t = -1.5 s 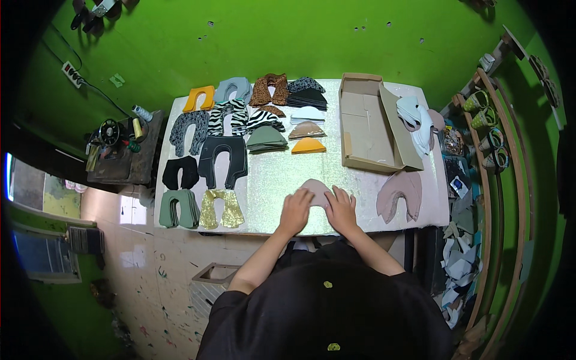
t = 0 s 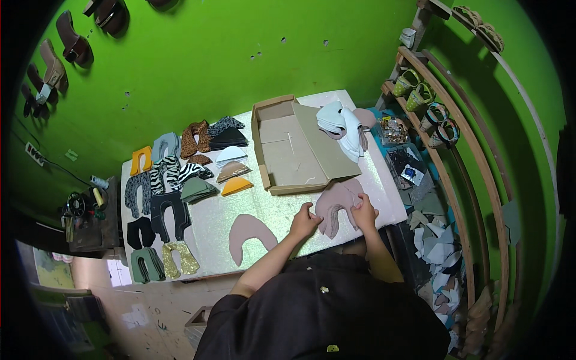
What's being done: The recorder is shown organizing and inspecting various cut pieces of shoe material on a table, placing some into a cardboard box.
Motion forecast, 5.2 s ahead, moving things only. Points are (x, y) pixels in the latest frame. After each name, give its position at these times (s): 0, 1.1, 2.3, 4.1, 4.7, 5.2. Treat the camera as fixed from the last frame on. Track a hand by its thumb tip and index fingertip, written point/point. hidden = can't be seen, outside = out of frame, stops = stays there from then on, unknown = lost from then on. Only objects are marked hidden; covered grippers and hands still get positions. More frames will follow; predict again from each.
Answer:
mauve U-shaped shoe upper pieces: (338, 195) (306, 214) (264, 220) (247, 225) stops
left hand: (321, 218)/(314, 205) (298, 233)/(308, 220) (260, 232)/(253, 226) (327, 218)/(314, 208) (342, 200)/(331, 187) (333, 211)/(325, 215)
right hand: (352, 209)/(356, 200) (333, 221)/(330, 213) (279, 229)/(287, 229) (347, 210)/(358, 198) (356, 210)/(367, 203) (364, 215)/(369, 209)

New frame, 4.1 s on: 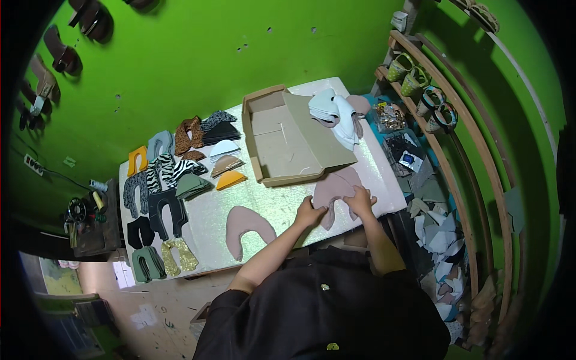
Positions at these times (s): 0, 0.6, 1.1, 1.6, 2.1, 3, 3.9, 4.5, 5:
stack of mauve U-shaped shoe uppers: (338, 185) (351, 180) (350, 186) (354, 186) (342, 187) (339, 193) (337, 190) (330, 189) (300, 202)
left hand: (325, 209)/(312, 198) (339, 189)/(328, 176) (331, 201)/(323, 205) (319, 204)/(312, 193) (320, 200)/(310, 193) (329, 196)/(321, 187) (333, 198)/(323, 196) (327, 199)/(327, 196) (297, 212)/(294, 202)
right hand: (345, 200)/(356, 187) (355, 199)/(365, 191) (363, 204)/(368, 198) (374, 200)/(369, 192) (356, 202)/(362, 192) (342, 216)/(343, 194) (340, 206)/(338, 201) (339, 194)/(344, 177) (317, 217)/(304, 202)

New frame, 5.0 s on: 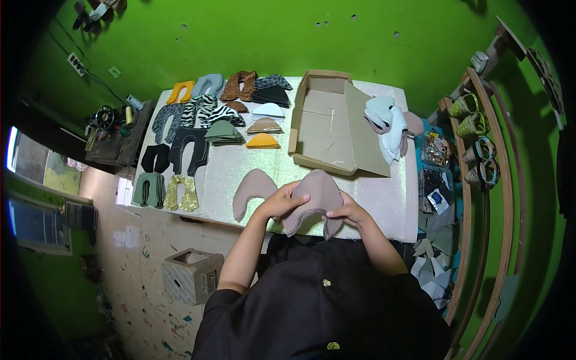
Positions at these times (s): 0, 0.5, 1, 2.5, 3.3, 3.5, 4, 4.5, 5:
stack of mauve U-shaped shoe uppers: (318, 190) (305, 186) (276, 183) (260, 183) (261, 184) (261, 184) (240, 170) (227, 161) (231, 165)
left hand: (311, 199)/(312, 188) (299, 212)/(301, 198) (267, 202)/(263, 190) (252, 189)/(252, 176) (256, 213)/(242, 189) (254, 212)/(247, 196) (234, 193)/(227, 177) (230, 186)/(225, 168) (236, 182)/(234, 167)
right hand: (327, 212)/(322, 192) (319, 207)/(322, 188) (294, 204)/(296, 191) (283, 207)/(293, 195) (277, 211)/(296, 196) (277, 210)/(291, 199) (256, 195)/(270, 182) (239, 187)/(245, 169) (246, 194)/(251, 182)

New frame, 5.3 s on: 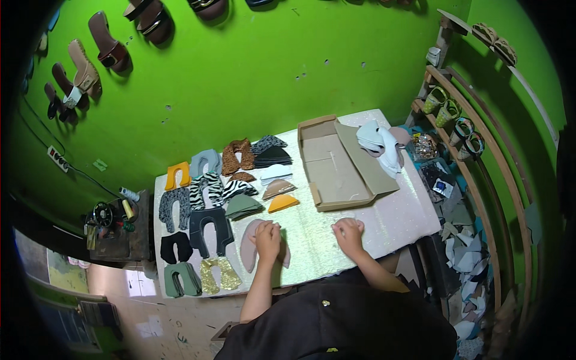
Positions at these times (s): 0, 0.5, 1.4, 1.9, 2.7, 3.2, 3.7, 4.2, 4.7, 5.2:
open cardboard box: (337, 165) (334, 162) (325, 156) (330, 152) stops
bunch of mauve and white shoe uppers: (372, 138) (372, 138) (373, 136) (380, 154) (385, 199) (376, 199) stops
mauve shoe upper with white backing: hidden hidden hidden hidden hidden (374, 215) (358, 228) (344, 253) (340, 222) (326, 229)
mauve shoe upper with white backing: hidden hidden hidden hidden hidden hidden (385, 213) (379, 201) (361, 238) (349, 241)
left hand: (278, 228)/(278, 227) (357, 210)/(350, 196) (345, 202)/(342, 188) (364, 190)/(356, 175) (367, 207)/(366, 195) (364, 224)/(363, 219) (342, 234)/(344, 235) (335, 247)/(336, 245) (332, 228)/(329, 224) (310, 233)/(306, 235)
right hand: (333, 231)/(335, 228) (388, 196)/(390, 183) (377, 145)/(376, 140) (401, 161)/(399, 157) (405, 200)/(403, 198) (393, 212)/(390, 211) (372, 224)/(374, 220) (387, 214)/(386, 205) (353, 223)/(345, 218) (338, 227)/(331, 226)

